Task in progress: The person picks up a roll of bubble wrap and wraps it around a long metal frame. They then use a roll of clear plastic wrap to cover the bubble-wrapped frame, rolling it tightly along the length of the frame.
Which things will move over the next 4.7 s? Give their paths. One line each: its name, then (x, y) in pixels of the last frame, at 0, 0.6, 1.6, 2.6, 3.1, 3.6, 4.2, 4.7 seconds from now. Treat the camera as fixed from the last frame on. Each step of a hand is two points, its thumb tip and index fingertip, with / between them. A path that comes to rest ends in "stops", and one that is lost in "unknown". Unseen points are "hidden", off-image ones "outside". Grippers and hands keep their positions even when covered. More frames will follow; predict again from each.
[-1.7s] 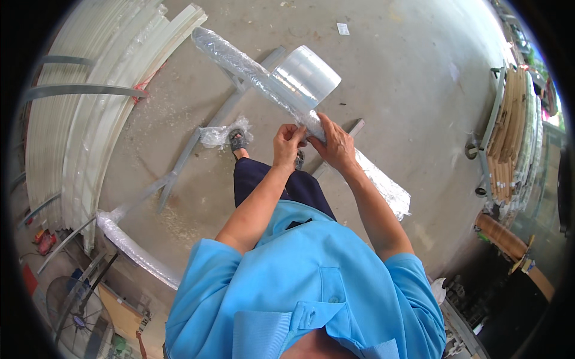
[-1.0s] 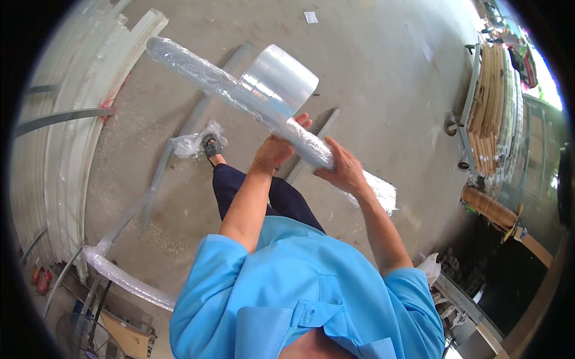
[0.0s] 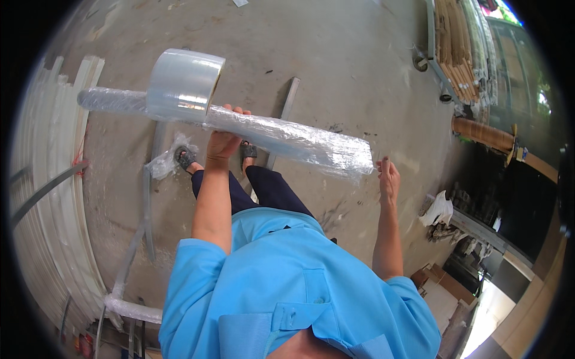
roll of clear plastic wrap: (185, 85) (185, 85) (185, 85) (182, 88) (243, 77) (229, 136) (237, 150) (231, 156)
left hand: (230, 133)/(230, 109) (232, 132)/(233, 113) (235, 136)/(235, 106) (247, 133)/(245, 111) (250, 135)/(249, 112) (252, 134)/(219, 125) (249, 134)/(226, 135) (239, 144)/(214, 143)
right hand: (376, 162)/(374, 168) (353, 172)/(356, 178) (357, 171)/(358, 172) (217, 73)/(203, 37) (282, 73)/(262, 49) (254, 121)/(236, 104) (257, 130)/(245, 118) (236, 133)/(227, 111)

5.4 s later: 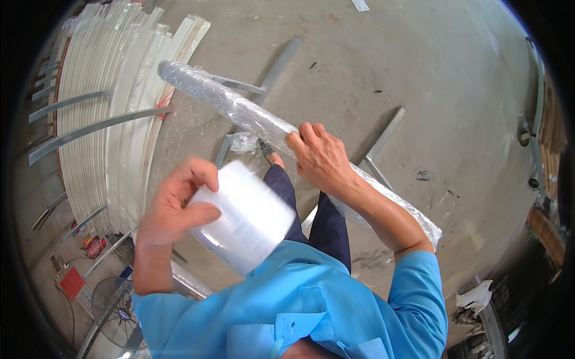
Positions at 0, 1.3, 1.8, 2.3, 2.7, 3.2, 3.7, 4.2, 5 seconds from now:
roll of clear plastic wrap: (241, 216) (304, 35) (345, 91) (341, 108) (320, 151) (290, 157) (344, 115) (329, 136) (351, 134)
left hand: (218, 205)/(210, 175) (279, 0)/outside (343, 54)/(343, 58) (289, 188)/(291, 172) (307, 175)/(303, 153) (240, 144)/(263, 137) (331, 65)/(339, 86) (304, 178)/(301, 157) (326, 106)/(336, 116)
right hand: (301, 154)/(297, 142) (315, 171)/(310, 129) (373, 102)/(349, 72) (365, 114)/(357, 95) (339, 152)/(328, 135) (333, 163)/(323, 92) (357, 117)/(353, 80) (341, 135)/(327, 117) (371, 158)/(369, 84)

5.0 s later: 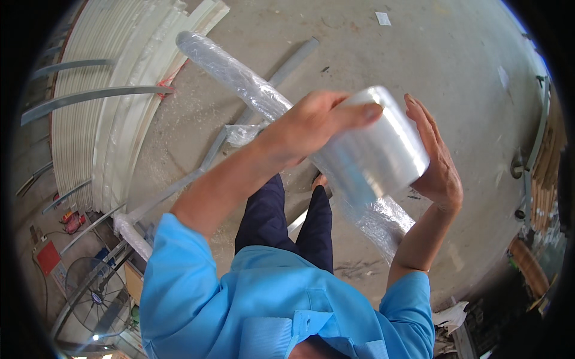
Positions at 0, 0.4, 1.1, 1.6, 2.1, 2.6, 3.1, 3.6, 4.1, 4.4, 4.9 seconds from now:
roll of clear plastic wrap: (373, 145) (377, 126) (307, 187) (326, 201) (362, 156) (376, 127) (360, 133) (325, 153) (298, 239) (354, 218) (395, 137)
left hand: (377, 114)/(371, 125) (372, 136)/(360, 117) (292, 210)/(297, 190) (308, 206)/(318, 189) (340, 190)/(355, 157) (352, 159)/(366, 131) (352, 143)/(359, 132) (346, 139)/(354, 114) (339, 180)/(364, 172) (335, 164)/(357, 142) (372, 141)/(375, 108)
right hand: (391, 172)/(407, 101) (396, 136)/(390, 102) (360, 161)/(367, 123) (350, 187)/(361, 173) (349, 182)/(360, 176) (347, 182)/(363, 175) (317, 197)/(327, 189) (316, 174)/(326, 164) (299, 269)/(300, 249) (375, 235)/(362, 210) (411, 159)/(398, 135)

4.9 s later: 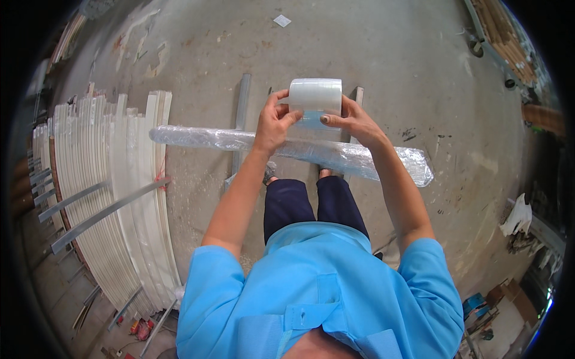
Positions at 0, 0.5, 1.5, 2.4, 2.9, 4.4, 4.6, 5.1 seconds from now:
roll of clear plastic wrap: (315, 102) (306, 131) (313, 152) (333, 150) (325, 198) (334, 190) (333, 169) (336, 127)
left hand: (302, 116)/(291, 95) (305, 170)/(298, 157) (289, 124)/(308, 126) (330, 181)/(321, 160) (323, 225)/(318, 209) (331, 209)/(326, 198) (290, 174)/(296, 166) (333, 168)/(317, 152)
right hand: (329, 106)/(320, 99) (310, 131)/(308, 133) (349, 160)/(340, 115) (340, 145)/(332, 137) (347, 168)/(335, 136) (359, 183)/(345, 171) (348, 157)/(331, 146) (345, 120)/(332, 107)

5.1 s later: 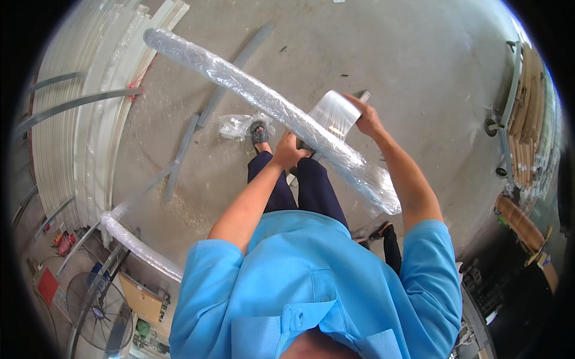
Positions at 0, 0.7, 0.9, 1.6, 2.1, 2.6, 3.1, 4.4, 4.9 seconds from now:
roll of clear plastic wrap: (333, 116) (338, 180) (361, 143) (311, 165) (367, 151) (325, 146) (308, 172) (365, 128) (333, 153)
left hand: (310, 152)/(302, 128) (326, 199)/(322, 180) (357, 137)/(353, 129) (304, 181)/(303, 168) (342, 137)/(343, 131) (316, 174)/(315, 157) (290, 194)/(296, 179) (368, 138)/(361, 130) (320, 177)/(319, 164)
right hand: (346, 114)/(341, 95) (371, 190)/(353, 151) (373, 145)/(374, 122) (332, 151)/(321, 129) (378, 152)/(382, 129) (337, 148)/(331, 136) (337, 176)/(346, 149) (376, 132)/(377, 111) (346, 154)/(339, 138)

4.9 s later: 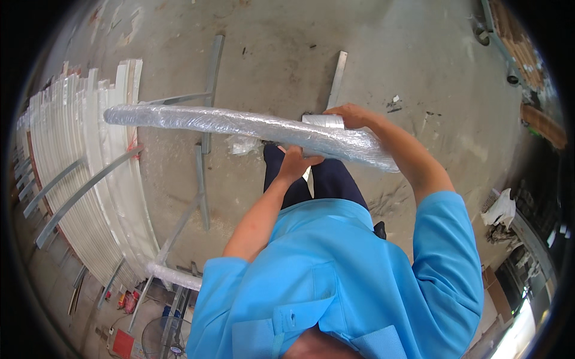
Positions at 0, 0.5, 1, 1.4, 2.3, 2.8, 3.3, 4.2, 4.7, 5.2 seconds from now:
roll of clear plastic wrap: (323, 130) (323, 184) (320, 192) (322, 207) (341, 98) (335, 173) (380, 154) (343, 124) (337, 163) (351, 201)
left hand: (318, 159)/(313, 147) (320, 200)/(320, 186) (288, 208)/(289, 201) (397, 147)/(381, 129) (349, 165)/(330, 156) (341, 200)/(331, 180) (375, 143)/(374, 137) (343, 159)/(319, 141) (342, 184)/(332, 171) (348, 229)/(343, 207)
right hand: (336, 125)/(323, 112) (356, 184)/(335, 173) (341, 188)/(325, 170) (345, 186)/(324, 183) (350, 99)/(343, 93) (352, 132)/(335, 117) (396, 146)/(380, 141) (345, 118)/(335, 115) (366, 149)/(357, 118) (367, 159)/(366, 137)

